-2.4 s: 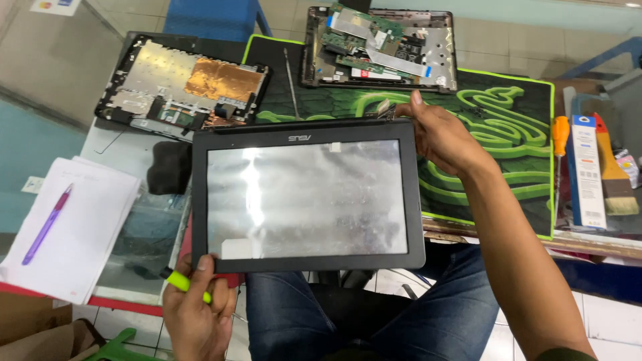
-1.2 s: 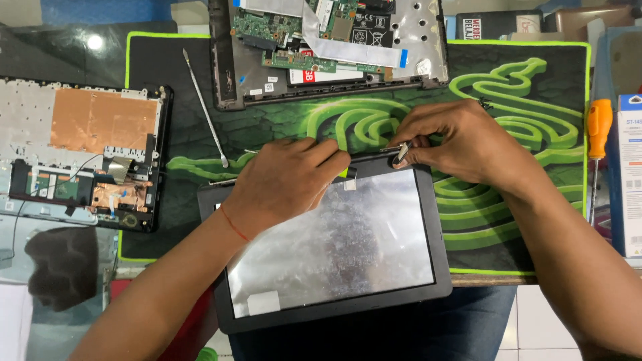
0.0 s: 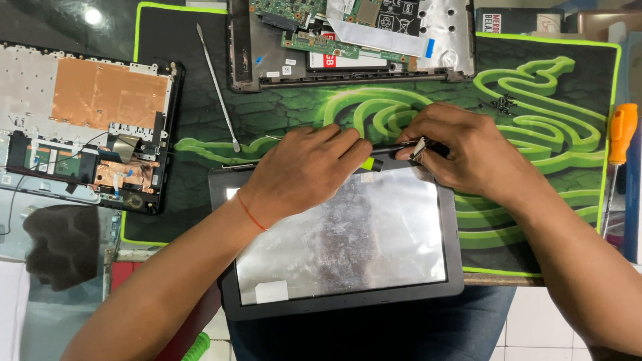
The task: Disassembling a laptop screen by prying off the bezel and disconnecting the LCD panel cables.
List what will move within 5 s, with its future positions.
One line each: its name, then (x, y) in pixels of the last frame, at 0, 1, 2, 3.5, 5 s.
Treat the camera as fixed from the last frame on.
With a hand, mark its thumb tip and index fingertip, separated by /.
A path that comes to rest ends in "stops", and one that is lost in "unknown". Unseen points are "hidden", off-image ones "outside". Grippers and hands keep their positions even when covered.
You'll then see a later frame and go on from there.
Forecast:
ASUS laptop screen assembly: (338, 233) (334, 229) (331, 226) (314, 336) outside
neon green screwdriver: (363, 162) (363, 174) (317, 176) outside outside
black plastic hinge cover strip: (376, 152) (382, 148) (334, 150) (325, 355) outside
left hand: (362, 151)/(355, 154) (360, 158)/(367, 141) (291, 154)/(299, 153) (169, 360)/(173, 348) outside
right hand: (405, 147)/(401, 139) (398, 161)/(406, 131) (389, 162)/(402, 133) (512, 353)/(551, 327) outside

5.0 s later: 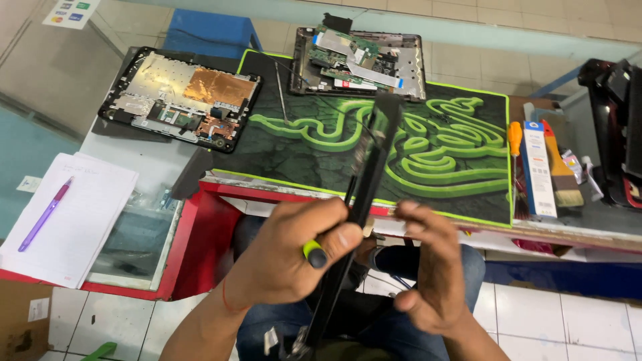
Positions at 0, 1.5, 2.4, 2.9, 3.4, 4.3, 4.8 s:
ASUS laptop screen assembly: (351, 221) (428, 322) (441, 324) (419, 329) (489, 221) (340, 136) (338, 138)
neon green screwdriver: (313, 253) outside outside (385, 353) (401, 346) (354, 202) (291, 203)
black plastic hinge cover strip: (343, 251) outside outside (409, 353) (461, 278) (367, 181) (341, 186)
left hand: (356, 230)/(328, 246) outside outside (420, 351)/(402, 348) (451, 323)/(431, 303) (351, 182)/(353, 180) (291, 192)/(294, 190)
right hand: (406, 301)/(411, 232) (502, 316)/(473, 330) (527, 321)/(496, 336) (500, 257)/(484, 284) (610, 167)/(606, 196) (377, 206)/(382, 171) (380, 187)/(382, 180)

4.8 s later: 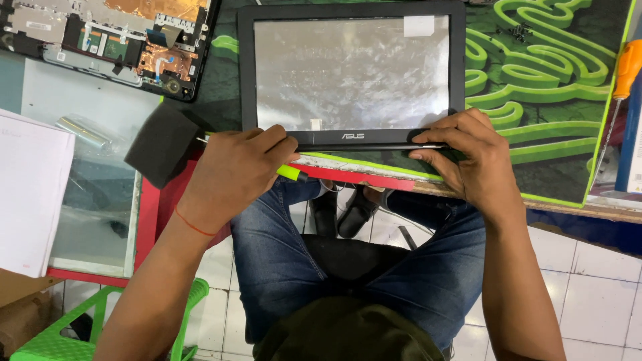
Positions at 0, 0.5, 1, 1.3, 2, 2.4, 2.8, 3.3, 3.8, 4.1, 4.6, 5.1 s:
neon green screwdriver: (285, 171) (273, 173) (272, 177) (276, 177) (267, 172) (249, 156) (268, 146) (275, 117) (277, 104) (279, 103) (311, 176) (185, 150)
black plastic hinge cover strip: (353, 147) (354, 148) (351, 151) (351, 150) (353, 148) (352, 151) (351, 150) (352, 147) (351, 146) (352, 146) (354, 147) (222, 91)
black foam sponge: (164, 144) (164, 144) (164, 144) (164, 144) (164, 144) (164, 144) (164, 144) (162, 131) (157, 130) (155, 130) (129, 144) (129, 144)
left hand: (284, 155)/(288, 154) (285, 154)/(284, 146) (288, 158)/(285, 147) (287, 157)/(285, 148) (277, 152)/(277, 145) (262, 146)/(271, 144) (259, 137)/(273, 145) (280, 129)/(246, 138) (280, 126)/(268, 130) (283, 125)/(273, 125) (308, 145)/(323, 141) (221, 116)/(220, 111)
right hand: (408, 150)/(413, 141) (414, 147)/(416, 136) (422, 148)/(423, 144) (428, 148)/(425, 147) (429, 152)/(427, 151) (432, 153)/(433, 152) (436, 153)/(431, 149) (440, 140)/(433, 140) (447, 135)/(433, 140) (447, 133)/(431, 139) (429, 143)/(427, 143) (463, 148)/(440, 136)

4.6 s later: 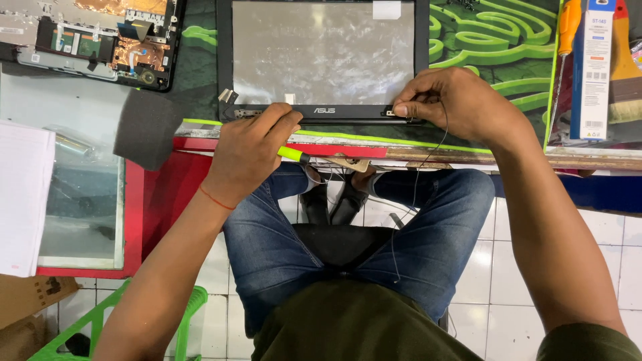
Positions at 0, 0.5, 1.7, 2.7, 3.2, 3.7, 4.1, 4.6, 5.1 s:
ASUS laptop screen assembly: (323, 54) (323, 54) (320, 57) (320, 57) (320, 57) (320, 57) (320, 57) (327, 66) (328, 71)
neon green screwdriver: (288, 152) (160, 124) (178, 120) (174, 69) outside outside (258, 5) (277, 25) (357, 147)
black plastic hinge cover strip: (326, 121) (187, 68) (190, 48) outside outside outside outside outside outside
left hand: (282, 124)/(296, 117) (191, 89)/(190, 87) (182, 127)/(144, 95) (186, 73)/(169, 65) outside outside (261, 2)/outside (286, 33)/(270, 4) (339, 133)/(343, 121)
right hand: (394, 111)/(394, 112) (424, 109)/(403, 102) (513, 106)/(499, 117) (395, 222)/(415, 231) outside outside outside (355, 17)/outside (356, 16)/outside

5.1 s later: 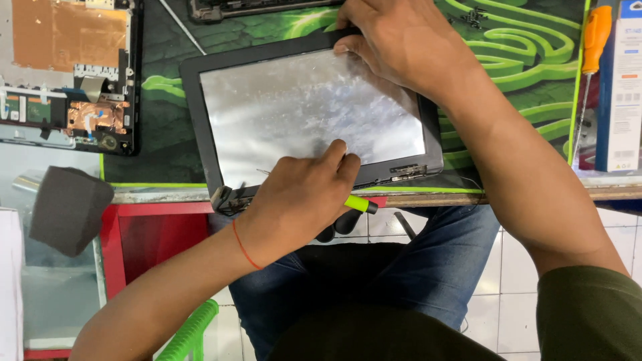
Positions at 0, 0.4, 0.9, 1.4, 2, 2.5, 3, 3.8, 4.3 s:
ASUS laptop screen assembly: (313, 120) (305, 127) (304, 131) (301, 132) (306, 151) (333, 145) (334, 146) (349, 144) (349, 144)
neon green screwdriver: (354, 203) (339, 180) (276, 91) (297, 99) (282, 106) (277, 96) (284, 100) (280, 108) (274, 123)
left hand: (332, 186)/(336, 175) (342, 187)/(327, 162) (298, 67)/(274, 54) (280, 53)/(277, 69) (278, 66)/(268, 78) (278, 63)/(269, 57) (267, 66)/(267, 64) (252, 103)/(233, 100) (252, 116)/(233, 118)
right hand: (342, 45)/(352, 23) (320, 54)/(333, 32) (308, 59)/(312, 38) unknown

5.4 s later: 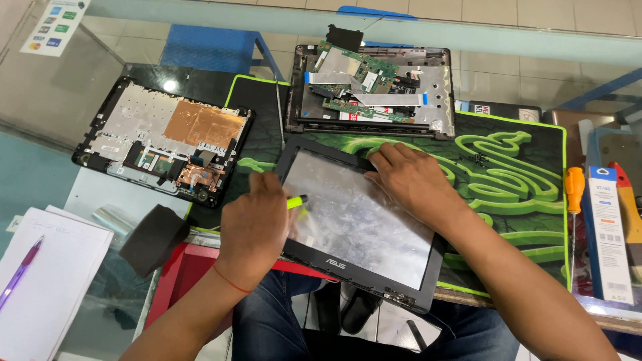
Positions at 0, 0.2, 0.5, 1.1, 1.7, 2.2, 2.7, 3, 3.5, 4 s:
ASUS laptop screen assembly: (356, 219) (352, 223) (342, 214) (332, 239) (328, 237) (328, 230) (334, 232) (332, 229) (335, 229) (339, 236)
neon green screwdriver: (293, 203) (339, 186) (319, 174) (345, 192) (344, 191) (340, 179) (372, 167) (386, 170) (403, 184) (412, 189)
left hand: (293, 209)/(276, 191) (337, 188)/(343, 151) (320, 167)/(311, 159) (339, 173)/(336, 168) (342, 170)/(334, 165) (346, 170)/(334, 152) (393, 179)/(395, 179) (405, 187)/(405, 199) (414, 200)/(412, 211) (430, 205)/(427, 215)
right hand: (370, 175)/(377, 164) (359, 180)/(366, 166) (381, 171)/(386, 156) (372, 169)/(377, 152) (376, 161)/(377, 150) (385, 169)/(395, 157) (391, 161)/(393, 161) (392, 155)/(393, 159) (409, 178)/(407, 176) (399, 169)/(403, 172)

